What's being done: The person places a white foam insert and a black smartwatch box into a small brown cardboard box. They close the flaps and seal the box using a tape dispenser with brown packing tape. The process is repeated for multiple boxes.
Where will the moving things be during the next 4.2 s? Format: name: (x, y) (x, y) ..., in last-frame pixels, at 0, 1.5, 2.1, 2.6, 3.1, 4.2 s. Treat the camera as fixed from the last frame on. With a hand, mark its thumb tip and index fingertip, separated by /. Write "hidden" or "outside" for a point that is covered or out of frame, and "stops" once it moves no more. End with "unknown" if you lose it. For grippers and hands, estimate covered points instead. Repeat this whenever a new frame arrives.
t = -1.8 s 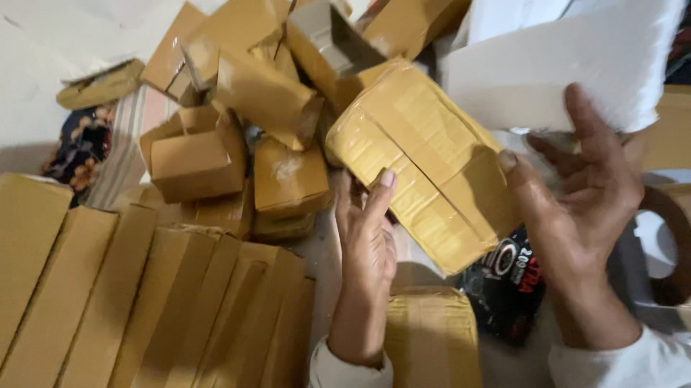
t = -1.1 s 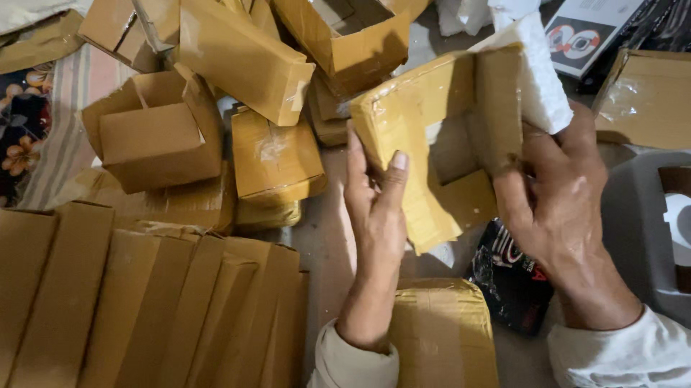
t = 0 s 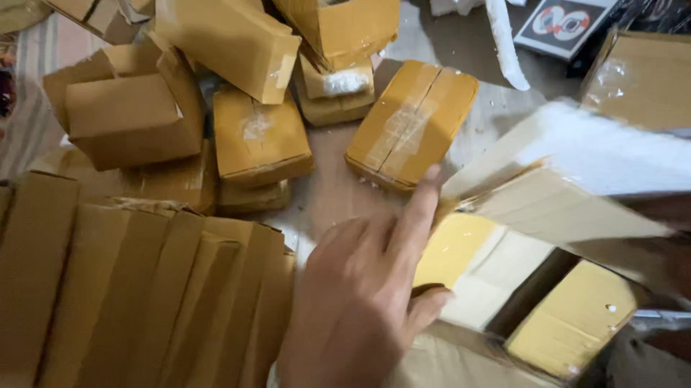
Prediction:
small yellow-brown cardboard box with loose flaps: (529, 286) (529, 236) (520, 232) (515, 234) (502, 204) (473, 201)
white foam insert: (594, 156) (510, 105) (508, 98) (498, 100) (555, 101) (489, 31)
left hand: (453, 286)/(431, 153) (515, 260)/(480, 236) (508, 261)/(469, 237) (491, 243)/(468, 211) (481, 227)/(400, 123) (399, 177)/(409, 148)
right hand: (595, 200)/(574, 179) (549, 151)/(547, 133) (540, 144)/(541, 126) (536, 147)/(533, 130) (567, 176)/(565, 149) (465, 166)/(490, 57)

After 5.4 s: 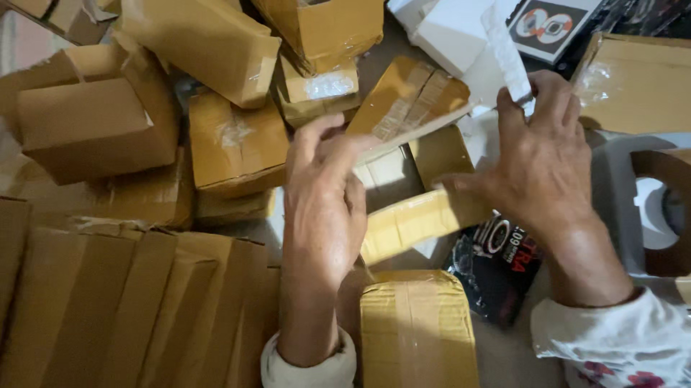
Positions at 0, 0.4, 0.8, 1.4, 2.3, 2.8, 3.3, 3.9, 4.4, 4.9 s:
small yellow-brown cardboard box with loose flaps: (410, 183) (440, 172) (419, 172) (410, 177) (426, 207) (441, 217) (415, 198) (409, 194) (447, 174) (407, 190)
white foam insert: (505, 59) (513, 52) (481, 75) (499, 98) (556, 102) (582, 106) (572, 109) (525, 159) (489, 221) (419, 175)
left hand: (353, 177)/(364, 148) (385, 196)/(384, 183) (351, 165)/(348, 161) (480, 263)/(455, 199) (469, 284)/(425, 213) (466, 307)/(468, 216) (498, 310)/(537, 229) (485, 287)/(476, 241) (494, 288)/(479, 248) (484, 296)/(479, 269)
right hand: (448, 187)/(504, 97) (460, 206)/(523, 105) (486, 167)/(503, 131) (459, 163)/(482, 146) (571, 123)/(611, 83) (575, 115)/(627, 85) (485, 137)/(511, 112) (555, 209)/(576, 178) (544, 205)/(559, 167) (469, 173)/(500, 163)

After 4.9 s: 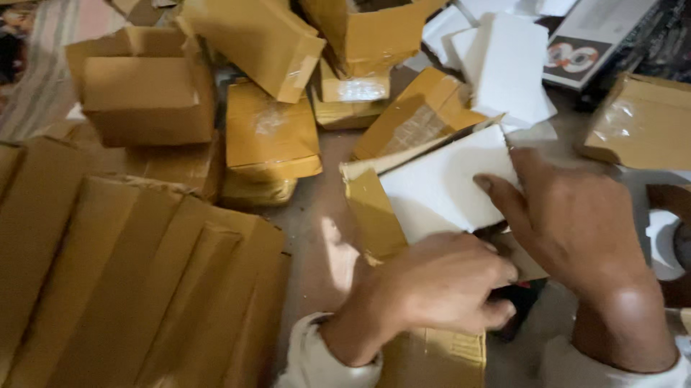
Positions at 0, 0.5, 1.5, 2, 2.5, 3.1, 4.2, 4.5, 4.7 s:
small yellow-brown cardboard box with loose flaps: (432, 199) (449, 197) (430, 198) (424, 192) (413, 191) (484, 238) (442, 165) (419, 181) (415, 186)
white foam insert: (448, 185) (467, 191) (430, 200) (439, 196) (396, 191) (396, 191) (396, 191) (396, 191) hidden
black Ultra smartwatch box: (520, 302) (520, 302) (520, 302) (520, 302) (517, 290) (658, 279) (479, 200) (447, 163) (448, 167)
left hand: (499, 310)/(494, 284) (453, 231)/(453, 181) (395, 229)/(405, 198) (431, 224)/(418, 192) (457, 253)/(453, 200) (534, 284)/(565, 282) (448, 247)/(438, 147) (432, 232)/(404, 153) (428, 238)/(402, 154)
right hand: (497, 189)/(526, 185) (477, 195)/(511, 178) (500, 168)/(504, 155) (585, 152)/(587, 140) (529, 254)/(561, 243) (645, 247)/(659, 231) (578, 203)/(543, 177) (454, 220)/(479, 167) (432, 206)/(441, 168)

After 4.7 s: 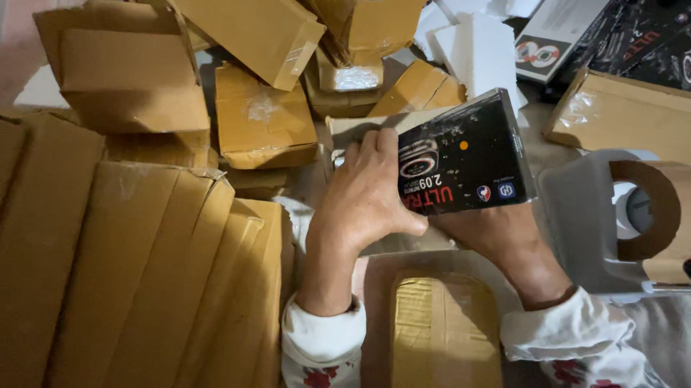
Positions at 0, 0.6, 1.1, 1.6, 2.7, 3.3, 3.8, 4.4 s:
small yellow-brown cardboard box with loose flaps: (405, 178) (466, 207) (455, 214) (467, 233) (467, 209) (453, 213) (448, 216) (454, 219)
black Ultra smartwatch box: (448, 160) (484, 214) (468, 218) (461, 214) (461, 214) (461, 214) (461, 214) hidden
left hand: (417, 227)/(392, 145) (439, 251)/(428, 182) (474, 259)/(481, 205) (425, 209)/(395, 135) (412, 169)/(396, 164) (404, 190)/(401, 170) (408, 205)/(413, 181) (428, 233)/(428, 214)
right hand: (421, 197)/(430, 160) (562, 240)/(571, 219) (514, 231)/(541, 228) (517, 242)/(524, 211) (559, 216)/(576, 201) (516, 261)/(509, 226) (496, 261)/(498, 208) (500, 220)/(510, 173)

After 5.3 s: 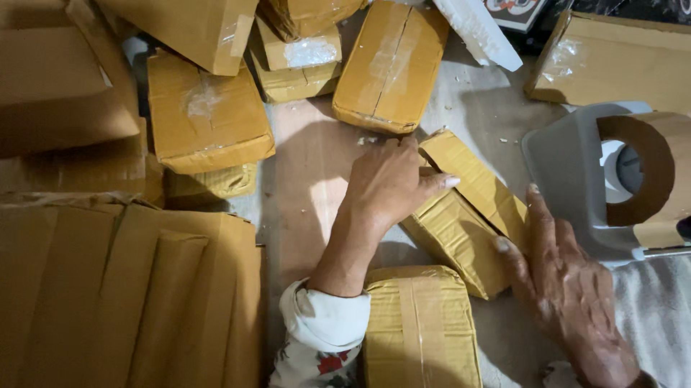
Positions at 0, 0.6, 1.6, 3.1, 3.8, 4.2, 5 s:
small yellow-brown cardboard box with loose flaps: (466, 213) (463, 209) (479, 193) (462, 229) (483, 206) (425, 274) (565, 323)
taped yellow-brown cardboard box: (421, 334) (421, 334) (421, 334) (421, 334) outside outside (330, 309)
left hand: (456, 184)/(408, 155) (456, 164)/(430, 134) (456, 177)/(419, 142) (448, 188)/(404, 155) (467, 167)/(426, 110) (464, 225)/(445, 180) (525, 297)/(505, 229)
right hand: (504, 234)/(540, 189) (507, 232)/(528, 190) (518, 236)/(559, 201) (477, 315)/(510, 245) outside/(513, 335) outside/(665, 274) (411, 325)/(418, 266)

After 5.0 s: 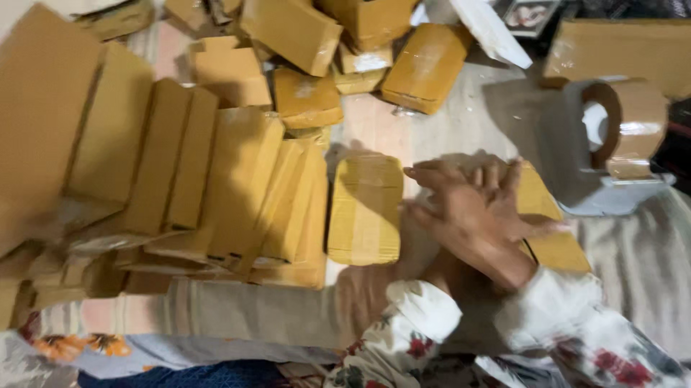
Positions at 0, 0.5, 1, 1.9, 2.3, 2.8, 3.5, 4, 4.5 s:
small yellow-brown cardboard box with loose flaps: (545, 221) (515, 215) (514, 202) (510, 195) (510, 195) (510, 195) (519, 202) (513, 201) (509, 218)
roll of brown packing tape: (623, 124) (623, 124) (623, 124) (621, 112) (628, 121) (627, 116) (640, 122) (642, 123) (629, 118)
left hand: (522, 214)/(501, 162) (520, 174)/(494, 141) (531, 168)/(546, 156) (622, 122)/(605, 122) (640, 117)/(628, 121) (633, 133)/(624, 122) (550, 208)/(540, 150) (522, 207)/(513, 127) (512, 214)/(493, 155)
right hand: (418, 210)/(424, 173) (536, 241)/(555, 215) (682, 175)/(690, 175) (656, 164)/(656, 161) (666, 220)/(658, 223) (684, 281)/(666, 284) outside/(679, 306) (672, 303)/(656, 309) (649, 301)/(648, 289)

